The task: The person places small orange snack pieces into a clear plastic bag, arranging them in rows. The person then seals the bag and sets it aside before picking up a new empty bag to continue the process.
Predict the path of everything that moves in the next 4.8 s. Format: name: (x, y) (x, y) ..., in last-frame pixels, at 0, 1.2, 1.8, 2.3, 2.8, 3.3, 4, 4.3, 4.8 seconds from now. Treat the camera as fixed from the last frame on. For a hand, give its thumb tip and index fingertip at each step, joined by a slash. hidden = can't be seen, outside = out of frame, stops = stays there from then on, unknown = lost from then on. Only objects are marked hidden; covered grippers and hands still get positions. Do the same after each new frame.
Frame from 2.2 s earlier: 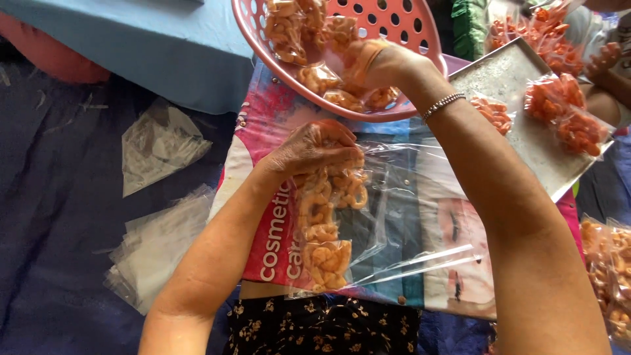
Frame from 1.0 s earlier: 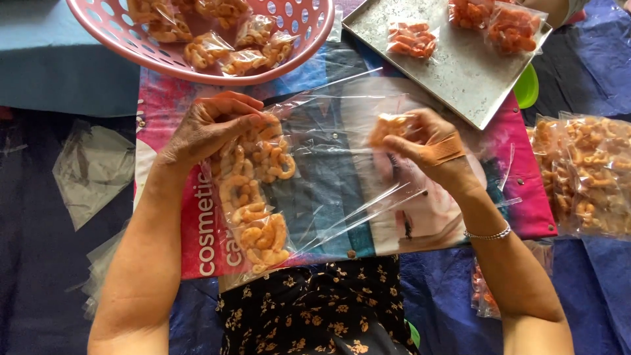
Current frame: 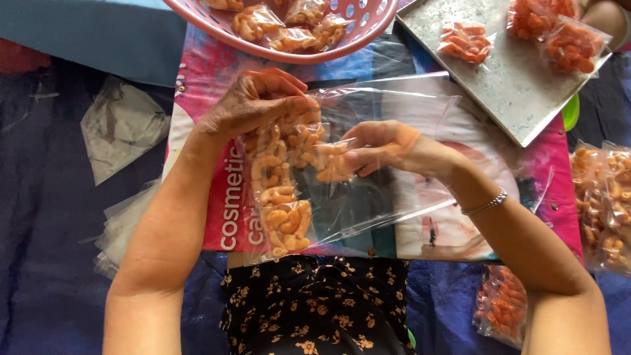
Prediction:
large clear plastic bag: (340, 170) (339, 172) (328, 178) (332, 168) (337, 169) (336, 171) (324, 170) (313, 168) (313, 169)
small orange snack packet: (333, 162) (300, 183) stops
small orange snack packet: (307, 11) (307, 11) (296, 19) (364, 73) (441, 136) (342, 181) (316, 206) (308, 216) (306, 218)
left hand: (304, 110)/(304, 102) (294, 102)/(301, 96) (299, 126)/(300, 116) (301, 115)/(301, 107) (301, 111)/(303, 103) (301, 110)/(302, 104) (260, 133)/(274, 104) (280, 225)/(263, 159) (280, 231)/(279, 168)
right hand: (348, 156)/(341, 144) (464, 16)/(474, 6) (316, 26)/(302, 4) outside (462, 151)/(463, 128) (375, 179)/(353, 167) (339, 197)/(331, 189) (327, 206)/(325, 199) (321, 193)/(305, 170)

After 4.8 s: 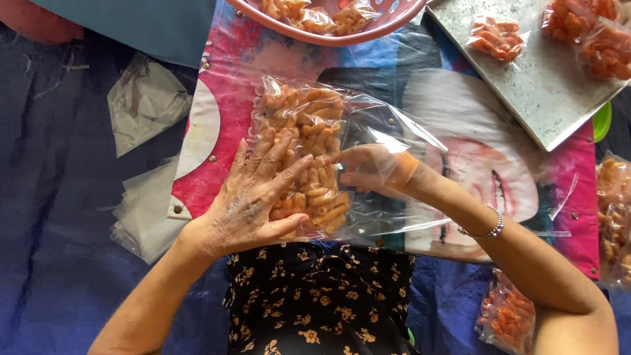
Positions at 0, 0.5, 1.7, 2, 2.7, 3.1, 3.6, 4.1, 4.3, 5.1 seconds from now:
large clear plastic bag: (340, 160) (345, 159) (348, 158) (343, 154) (362, 175) (359, 171) (359, 176) (353, 170) (359, 161) (381, 169)
small orange snack packet: (283, 8) (283, 8) outside (478, 6) (491, 168) (444, 177) (388, 145) (377, 142) (375, 120) (390, 117)
left hand: (303, 218)/(307, 155) (305, 213)/(298, 136) (302, 201)/(291, 137) (293, 189)/(284, 124) (334, 227)/(335, 165) (383, 263)/(402, 244) (403, 269)/(417, 262) (341, 149)/(357, 138) (315, 97)/(310, 87) (364, 113)/(359, 106)
right hand: (346, 185)/(331, 161) (366, 155)/(350, 119) outside (488, 14)/outside (513, 184)/(509, 154) (468, 188)/(461, 158) (416, 154)/(410, 141) (400, 145)/(406, 123) (392, 122)/(397, 99) (400, 127)/(419, 97)

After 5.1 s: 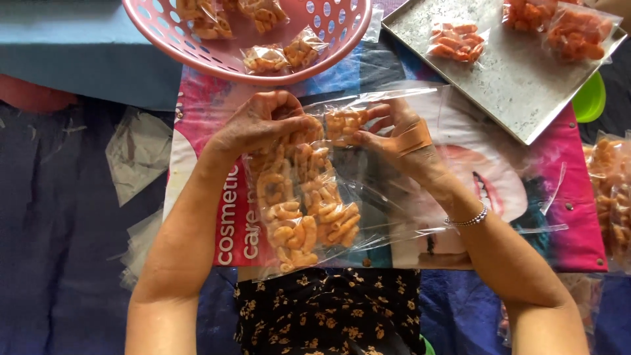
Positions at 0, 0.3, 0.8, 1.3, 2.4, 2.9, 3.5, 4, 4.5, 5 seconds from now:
large clear plastic bag: (340, 179) (342, 180) (339, 183) (347, 182) (335, 187) (348, 186) (350, 185) (351, 187) (348, 190) (344, 192)
small orange snack packet: (343, 126) (339, 125) (336, 128) (330, 131) stops
small orange snack packet: (263, 13) (263, 13) (263, 13) (263, 13) (249, 0) (489, 40) (455, 112) (404, 126) (377, 147) (342, 154)
left hand: (310, 128)/(308, 121) (306, 123)/(307, 111) (326, 128)/(323, 114) (325, 121)/(326, 119) (316, 120)/(315, 124) (322, 121)/(324, 119) (326, 127)/(326, 120) (323, 126)/(324, 119) (323, 120)/(323, 118) (320, 121)/(322, 120)
right hand: (352, 134)/(367, 102) (349, 136)/(363, 104) (345, 138)/(350, 120) (421, 137)/(414, 123) (258, 15)/(258, 3) (522, 39)/outside (473, 101)/(476, 85) (422, 111)/(406, 98) (398, 140)/(384, 121) (360, 151)/(350, 129)

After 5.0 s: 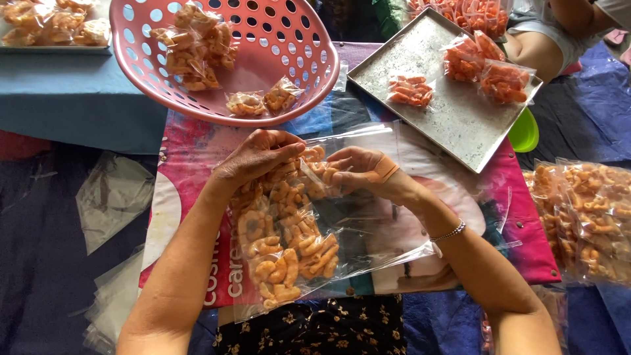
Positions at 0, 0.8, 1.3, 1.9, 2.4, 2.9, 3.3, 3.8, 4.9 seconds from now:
large clear plastic bag: (325, 214) (321, 221) (320, 219) (326, 223) (318, 226) (322, 224) (322, 222) (321, 212) (322, 209)
small orange snack packet: (321, 179) (316, 194) (312, 195) (311, 187) stops
small orange snack packet: (282, 95) (282, 95) (282, 95) (282, 95) (261, 99) (270, 82) (422, 122) (412, 156) (418, 189)
left hand: (301, 151)/(302, 150) (306, 163)/(303, 150) (306, 175)/(306, 150) (301, 175)/(304, 149) (298, 176)/(301, 152) (303, 177)/(304, 149) (302, 178)/(303, 152) (303, 169)/(303, 143) (303, 163)/(302, 142)
right hand: (337, 176)/(327, 157) (334, 187)/(331, 167) (329, 188)/(328, 183) (383, 93)/(380, 75) (259, 121)/(259, 104) (265, 70)/(250, 76) (439, 95)/(414, 93) (406, 155)/(409, 134) (420, 181)/(421, 166)

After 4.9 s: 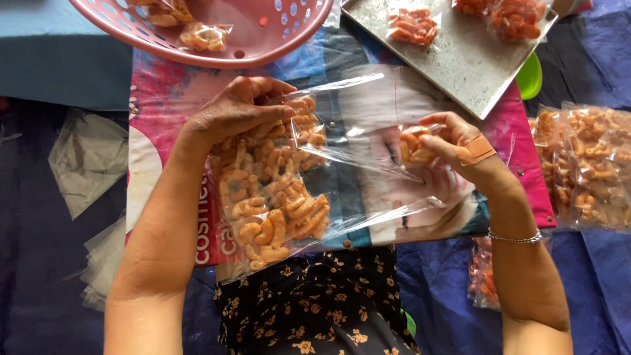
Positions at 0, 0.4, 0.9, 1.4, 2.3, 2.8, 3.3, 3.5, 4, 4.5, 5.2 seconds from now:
small orange snack packet: (419, 147) (393, 160) (336, 152) (322, 168) (310, 169) stops
small orange snack packet: (204, 37) (204, 37) (204, 37) (204, 37) (204, 37) (194, 38) outside (374, 21) (386, 149) (338, 200) (379, 148)
left hand: (293, 118)/(292, 95) (294, 118)/(291, 95) (293, 114)/(291, 94) (293, 112)/(293, 95) (289, 106)/(293, 94) (285, 111)/(287, 104) (286, 108)/(290, 97) (285, 102)/(289, 91) (280, 100)/(285, 86) (282, 104)/(287, 87) (283, 110)/(286, 90)
right hand: (422, 138)/(422, 122) (402, 149)/(388, 132) (359, 152)/(346, 132) (341, 165)/(335, 144) (395, 38)/(404, 22) (194, 48)/(204, 22) outside outside/(376, 5) (400, 143)/(387, 135) (348, 195)/(338, 184) (380, 158)/(370, 148)

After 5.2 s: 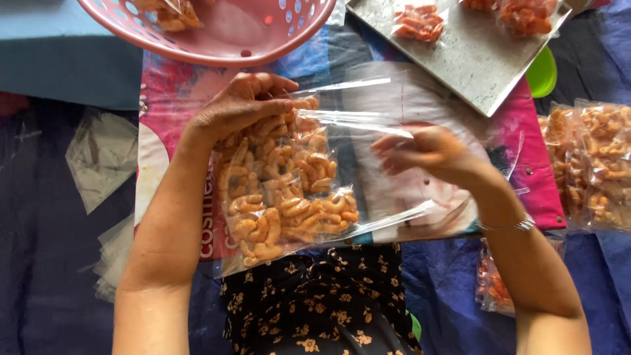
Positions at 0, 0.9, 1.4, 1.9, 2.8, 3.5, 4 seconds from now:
large clear plastic bag: (315, 168) (330, 174) (321, 180) (333, 157) (335, 160) (344, 160) (343, 165)
left hand: (293, 109)/(295, 89) (280, 129)/(278, 112) (266, 111)/(265, 108) (266, 110)/(265, 104) (278, 116)/(285, 101) (286, 119)/(293, 103) (282, 125)/(291, 112)
right hand: (390, 156)/(380, 147) (412, 155)/(420, 118) (389, 135)/(408, 91) (416, 99)/(425, 70) (395, 129)/(399, 111) (406, 130)/(398, 106) (402, 138)/(397, 124)

